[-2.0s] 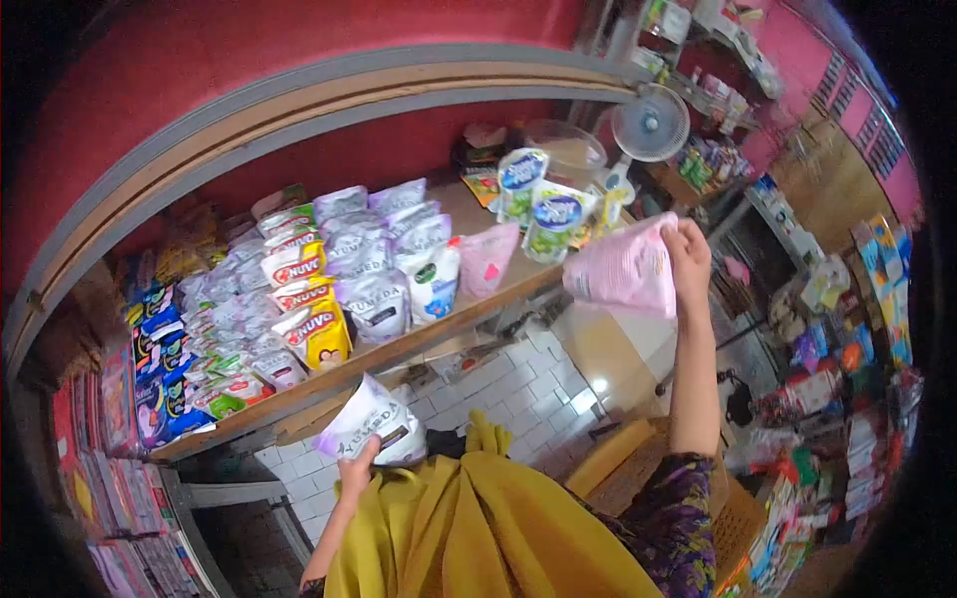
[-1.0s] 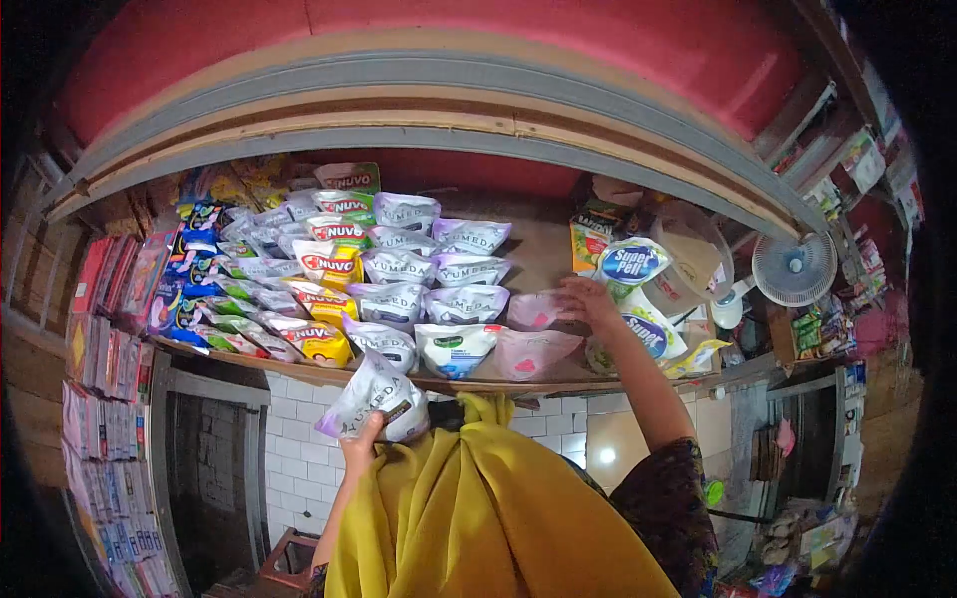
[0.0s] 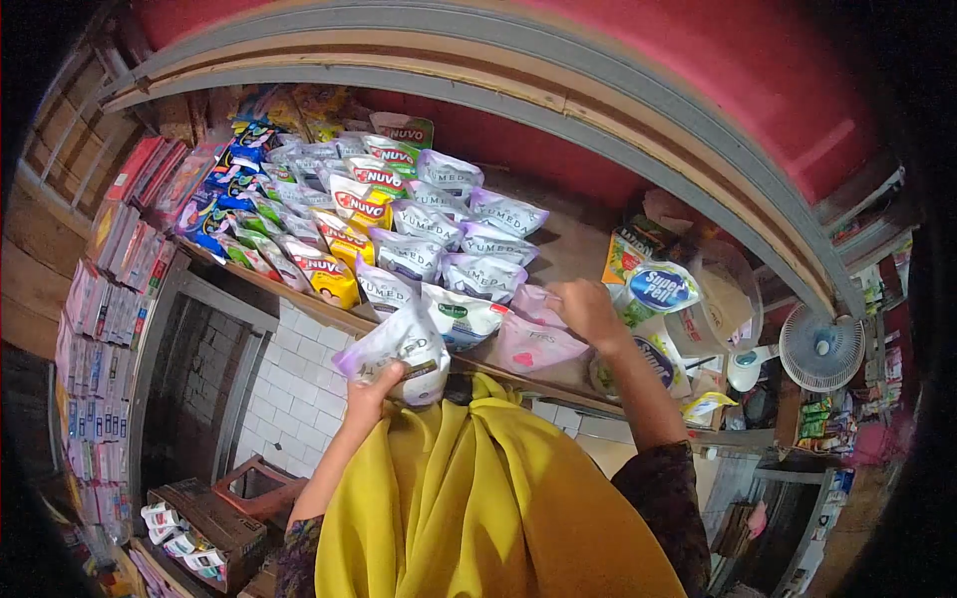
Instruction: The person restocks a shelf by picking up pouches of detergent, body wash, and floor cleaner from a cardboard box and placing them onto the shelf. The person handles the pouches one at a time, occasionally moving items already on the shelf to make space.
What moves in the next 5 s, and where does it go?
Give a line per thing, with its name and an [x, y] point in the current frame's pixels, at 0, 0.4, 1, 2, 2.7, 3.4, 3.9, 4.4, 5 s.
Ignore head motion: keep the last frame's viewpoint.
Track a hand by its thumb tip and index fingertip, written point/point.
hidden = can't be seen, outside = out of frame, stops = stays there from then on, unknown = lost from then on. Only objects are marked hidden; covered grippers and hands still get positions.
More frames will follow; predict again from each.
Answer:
pale pink Fres pouch: [538, 305] [562, 301] stops
purple and white Yumeda pouch: [399, 356] [512, 378] [590, 238] [562, 261] stops
left hand: [398, 367]/[390, 347] [514, 387]/[516, 371] [403, 358]/[416, 337] [340, 355]/[357, 337] [339, 435]/[363, 435] outside outside outside outside
right hand: [549, 305]/[552, 295] [548, 390]/[541, 344] [621, 239]/[626, 233] [579, 252]/[591, 231] [500, 568]/[511, 563] outside outside outside outside

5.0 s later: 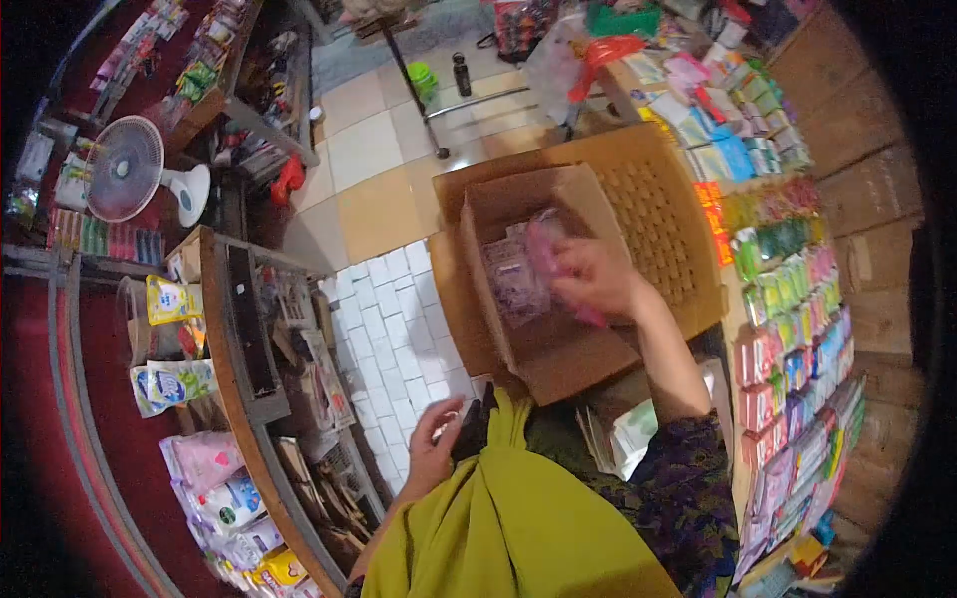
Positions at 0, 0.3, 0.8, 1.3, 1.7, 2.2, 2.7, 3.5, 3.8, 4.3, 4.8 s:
bright pink So Klin pouch: [559, 266] [467, 429] [445, 430] [467, 413] [459, 431] [421, 444] [335, 506] [287, 584] [266, 565] [250, 545] [267, 545]
purple and white Yumeda pouch: [513, 272] [513, 272] [513, 272] [513, 272] [516, 275] [567, 223] [376, 320] [127, 466] [120, 459] [129, 467] [156, 471]
left hand: [456, 420]/[457, 402] [464, 442]/[436, 386] [430, 446]/[429, 439] [463, 427]/[462, 422] [451, 438]/[452, 433] [414, 461]/[414, 455] [324, 524]/[325, 514] outside/[285, 595] [264, 582]/[263, 577] [246, 561]/[248, 559] [264, 560]/[269, 564]
right hand: [559, 289]/[561, 278] [494, 442]/[494, 427] [530, 256]/[528, 254] [528, 268]/[533, 246] [510, 283]/[528, 268] [570, 260]/[575, 251] [389, 308]/[391, 296] [110, 456]/[104, 441] [106, 446]/[105, 443] [116, 456]/[115, 457] [149, 467]/[148, 466]

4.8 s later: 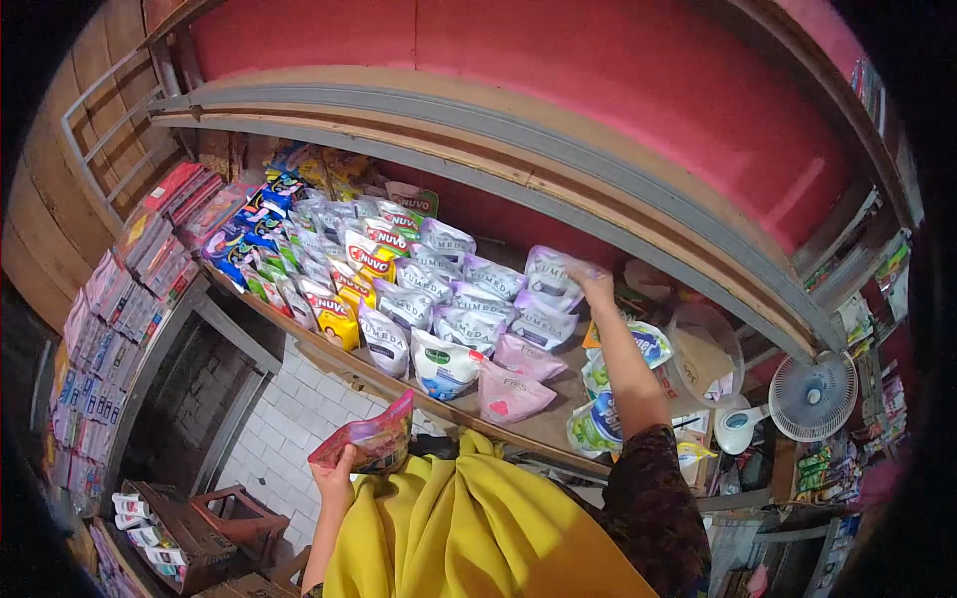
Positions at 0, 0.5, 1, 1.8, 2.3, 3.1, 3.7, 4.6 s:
bright pink So Klin pouch: [369, 437] [386, 434] [501, 423] [616, 378] [622, 342] [584, 369] stops
purple and white Yumeda pouch: [556, 278] [549, 295] stops
left hand: [350, 447]/[342, 438] [369, 440]/[371, 437] [496, 424]/[501, 413] [526, 433]/[535, 395] [501, 432]/[509, 405] [480, 443]/[494, 424] [413, 507]/[434, 508] outside
right hand: [568, 270]/[570, 264] [557, 293]/[559, 280] [551, 434]/[549, 404] [672, 382]/[672, 376] [650, 335]/[648, 334] [664, 390]/[668, 379] [492, 578]/[498, 572] outside

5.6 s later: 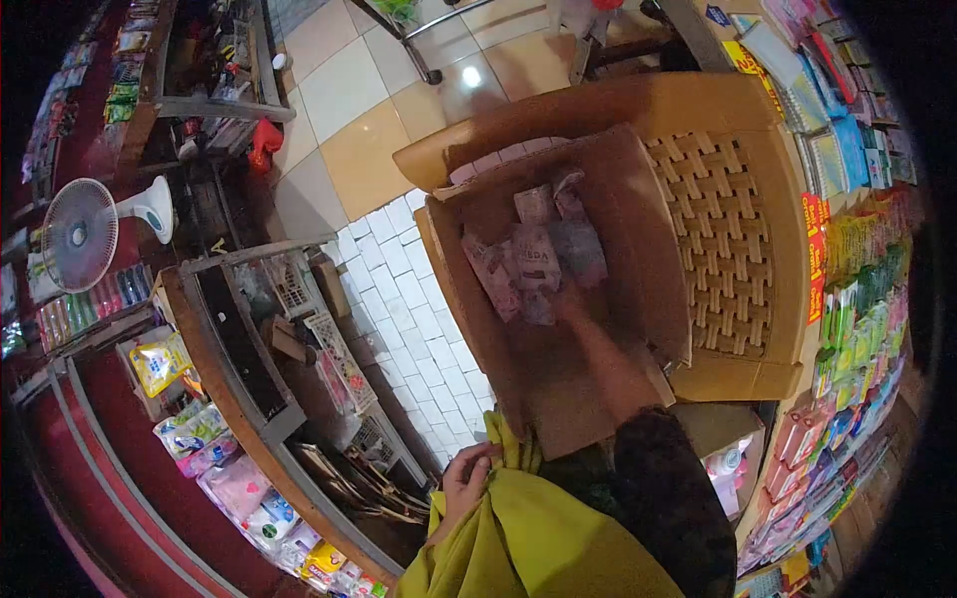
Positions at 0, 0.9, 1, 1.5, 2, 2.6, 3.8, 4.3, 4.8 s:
purple and white Yumeda pouch: [534, 266] [414, 486] [401, 495] [367, 525] [347, 566] outside [293, 590] outside outside
pink and white Yumeda pouch: [490, 275] [490, 275] [482, 266] [519, 269] [438, 522] outside [212, 549] [205, 511] [206, 491]
left hand: [485, 458]/[488, 444] [418, 488]/[400, 471] [412, 496]/[390, 481] [395, 521]/[382, 505] [364, 561]/[350, 550] outside/[293, 597] [295, 585]/[297, 583] outside outside
right hand: [539, 285]/[553, 273] [481, 256]/[475, 233] [465, 257]/[462, 236] [507, 265]/[508, 258] [449, 538]/[462, 533] outside [191, 540]/[191, 534] [189, 509]/[177, 510] [206, 494]/[199, 491]

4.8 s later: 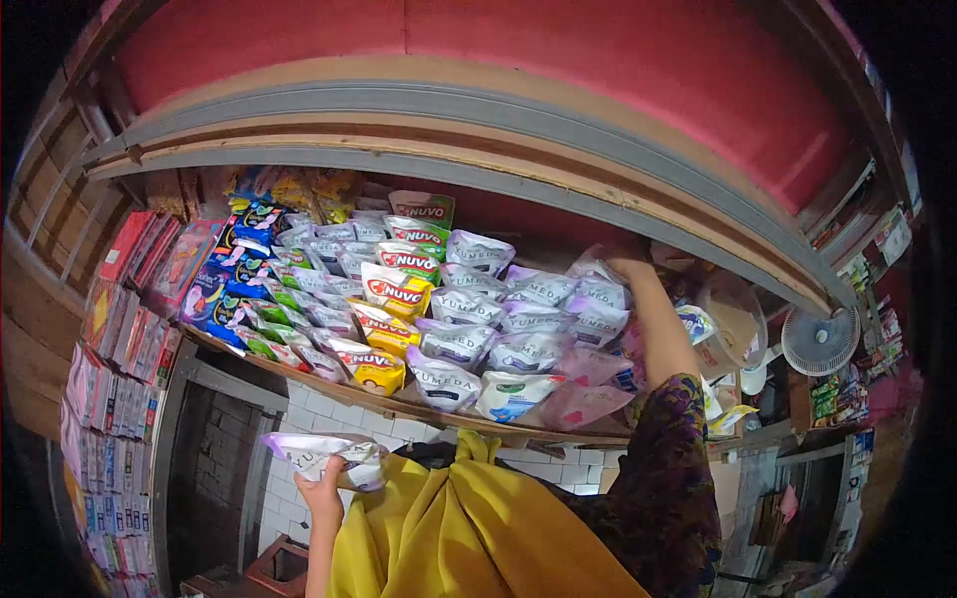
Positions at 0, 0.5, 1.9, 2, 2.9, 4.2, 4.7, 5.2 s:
purple and white Yumeda pouch: [332, 457] [355, 446] [567, 246] [557, 248] [544, 261] stops
left hand: [335, 458]/[325, 450] [364, 448]/[354, 437] [340, 429]/[335, 410] [339, 428]/[334, 409] [328, 410]/[325, 393] [546, 506]/[560, 505] outside outside
right hand: [595, 256]/[600, 236] [597, 260]/[602, 234] [622, 209]/[619, 198] [599, 205]/[599, 196] [555, 251]/[556, 242] [593, 521]/[605, 512] outside outside

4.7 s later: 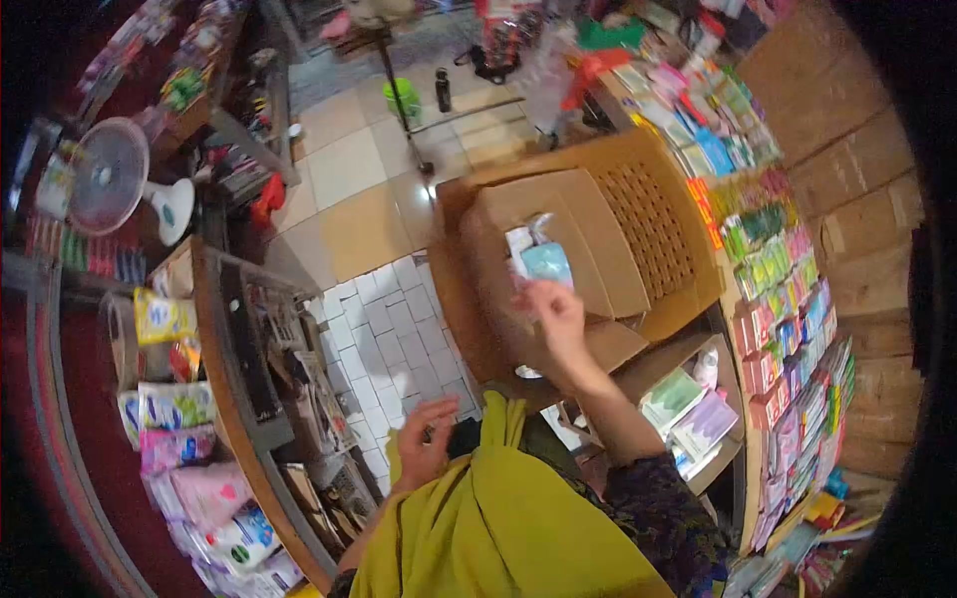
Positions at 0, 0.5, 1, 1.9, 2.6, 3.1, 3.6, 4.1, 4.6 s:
white and red Giv pouch: hidden [511, 294] [511, 294] [502, 294] [575, 245] outside outside [247, 597] [96, 493]
pink and white Yumeda pouch: hidden [520, 246] [520, 246] [528, 272] [590, 289] [454, 591] outside [246, 557] [204, 556]
left hand: [448, 420]/[450, 409] [509, 380]/[508, 372] [504, 365]/[504, 362] [499, 368]/[498, 363] [483, 429]/[483, 416] [359, 580]/[287, 555] outside/[332, 596] [287, 594]/[286, 565] [241, 558]/[242, 549]
right hand: [531, 293]/[524, 285] [533, 279]/[539, 272] [518, 293]/[526, 293] [527, 315]/[530, 318] [583, 262]/[591, 255] [396, 597]/[377, 592] outside [220, 590]/[211, 577] [81, 483]/[79, 475]

